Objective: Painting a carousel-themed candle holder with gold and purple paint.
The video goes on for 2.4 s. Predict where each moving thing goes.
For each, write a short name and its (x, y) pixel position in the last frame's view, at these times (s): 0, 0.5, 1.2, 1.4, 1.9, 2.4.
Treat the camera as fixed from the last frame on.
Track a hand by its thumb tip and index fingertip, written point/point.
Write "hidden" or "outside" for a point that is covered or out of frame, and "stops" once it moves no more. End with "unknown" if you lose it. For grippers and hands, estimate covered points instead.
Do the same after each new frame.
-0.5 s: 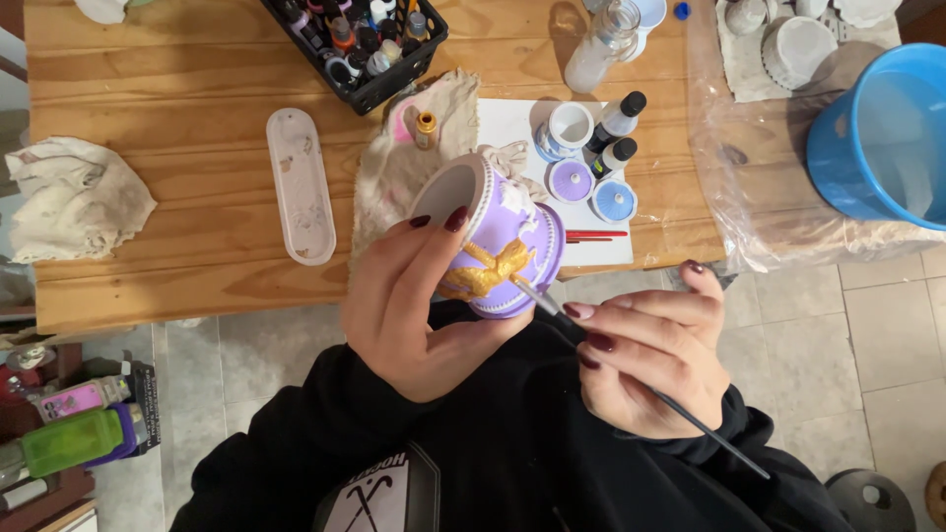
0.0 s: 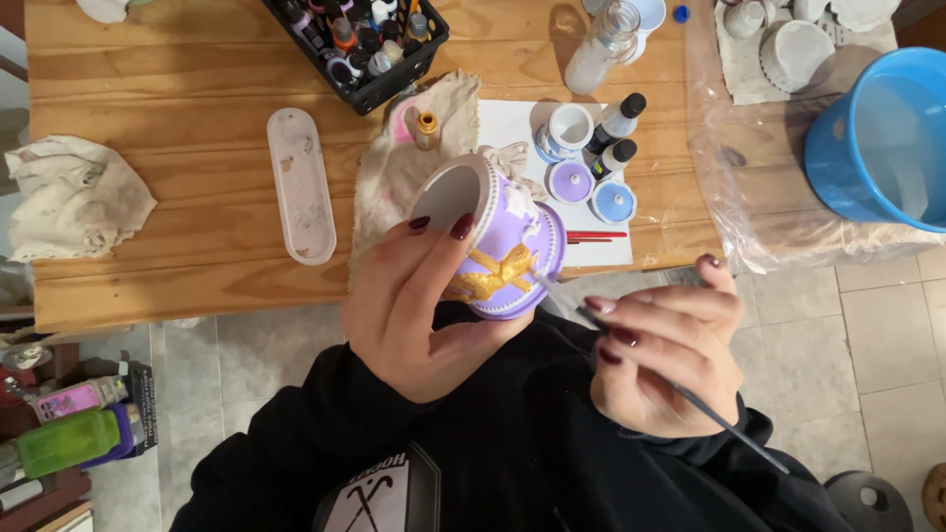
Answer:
purple and gold carousel candle holder: (491, 236) (492, 236) (515, 222) (520, 226) (385, 239) (373, 248)
thin black paintbrush: (665, 380) (668, 379) (593, 241) (583, 204) (546, 199) (488, 240)
left hand: (521, 286)/(460, 230) (521, 290)/(474, 248) (457, 241)/(484, 200) (419, 205)/(509, 201) (332, 272)/(354, 243) (362, 275)/(368, 252)
right hand: (599, 324)/(617, 336) (602, 329)/(619, 340) (538, 279)/(585, 198) (571, 263)/(573, 169) (544, 206)/(536, 197) (470, 246)/(469, 241)

